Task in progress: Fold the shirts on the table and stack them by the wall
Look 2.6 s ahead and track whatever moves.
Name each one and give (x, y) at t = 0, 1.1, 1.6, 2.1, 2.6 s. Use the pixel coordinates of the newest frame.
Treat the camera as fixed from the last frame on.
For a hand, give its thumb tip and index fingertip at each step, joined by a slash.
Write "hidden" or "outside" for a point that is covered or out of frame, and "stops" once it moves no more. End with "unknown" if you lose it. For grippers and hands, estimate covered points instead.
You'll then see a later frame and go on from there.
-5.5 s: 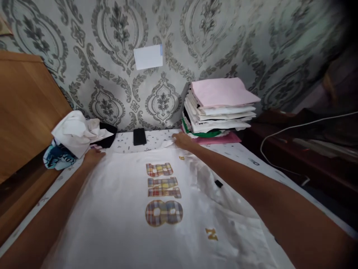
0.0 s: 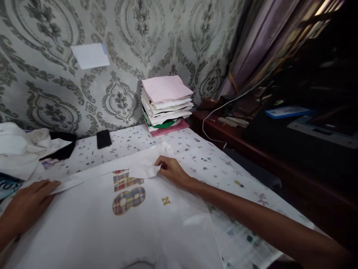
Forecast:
right hand: (158, 170)/(156, 169) (160, 174)/(154, 178) (156, 167)/(155, 167) (166, 144)/(163, 143) (148, 153)/(147, 147)

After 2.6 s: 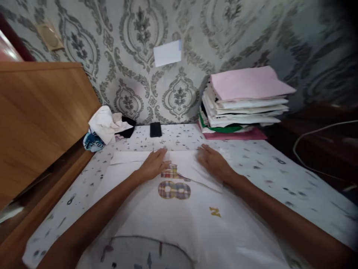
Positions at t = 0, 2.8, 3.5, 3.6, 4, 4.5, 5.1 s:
white T-shirt with plaid lettering: (168, 196) (169, 187) (171, 179) (171, 180) (175, 181) (172, 187) (166, 186)
left hand: (169, 162)/(166, 151) (157, 174)/(154, 170) (210, 167)/(206, 169) (211, 167)/(207, 168) (215, 175)/(214, 171) (214, 216)/(217, 223) (196, 231)/(203, 234)
right hand: (201, 155)/(200, 149) (269, 223)/(260, 205) (274, 222)/(264, 201) (275, 222)/(264, 201) (308, 219)/(284, 207) (273, 224)/(284, 238) (268, 226)/(267, 225)

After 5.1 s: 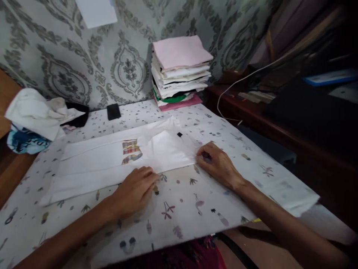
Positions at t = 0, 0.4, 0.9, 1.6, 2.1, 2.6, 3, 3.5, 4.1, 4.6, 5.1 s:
white T-shirt with plaid lettering: (126, 157) (124, 157) (122, 156) (129, 154) (126, 158) (127, 158) (127, 159) (126, 160) (131, 153) (131, 154) (142, 152)
left hand: (153, 180)/(160, 180) (122, 186)/(130, 183) (91, 196)/(92, 197) (70, 191)/(73, 174) (107, 156)/(110, 143) (118, 140)/(119, 133) (116, 141)/(117, 134) (84, 147)/(85, 140) (68, 146)/(66, 149) (69, 144)/(63, 143) (126, 124)/(123, 124)
right hand: (198, 157)/(198, 157) (188, 155)/(187, 156) (124, 177)/(121, 179) (127, 178)/(120, 178) (154, 133)/(148, 130) (174, 119)/(173, 119) (175, 118)/(174, 117) (170, 128)/(166, 125) (66, 205)/(70, 204) (53, 195)/(51, 192) (128, 179)/(125, 171)

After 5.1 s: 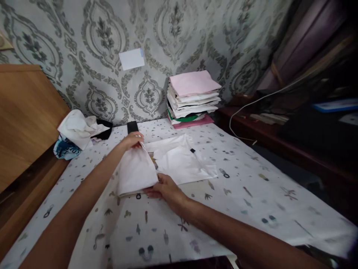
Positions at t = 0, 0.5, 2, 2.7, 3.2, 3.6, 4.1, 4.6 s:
left hand: (145, 139)/(143, 138) (145, 144)/(146, 142) (151, 174)/(151, 161) (123, 146)/(125, 148) (127, 175)/(131, 170) (120, 196)/(117, 193) (116, 197)/(115, 202) (116, 198)/(114, 202)
right hand: (148, 187)/(146, 179) (152, 184)/(147, 180) (158, 172)/(156, 166) (142, 156)/(144, 146) (143, 155)/(145, 147) (120, 197)/(117, 189) (125, 191)/(125, 192) (126, 194)/(124, 195)

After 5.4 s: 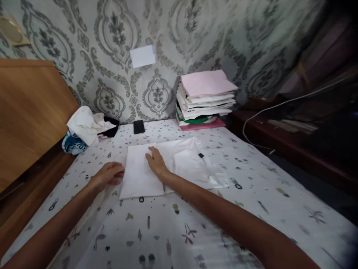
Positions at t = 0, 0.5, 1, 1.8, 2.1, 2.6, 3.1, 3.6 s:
white T-shirt with plaid lettering: (169, 168) (175, 165) (187, 164) (195, 168) (191, 167) (190, 165) (193, 165) (196, 167)
left hand: (129, 166)/(124, 167) (158, 145)/(153, 145) (198, 150)/(192, 142) (203, 152)/(203, 149) (172, 137)/(170, 139) (172, 139)/(171, 139) (177, 187)/(183, 185) (179, 183)/(176, 172)
right hand: (147, 154)/(146, 148) (168, 139)/(159, 139) (207, 136)/(187, 134) (199, 140)/(194, 133) (189, 144)/(187, 138) (191, 143)/(193, 136) (192, 144)/(190, 137) (193, 143)/(190, 137)

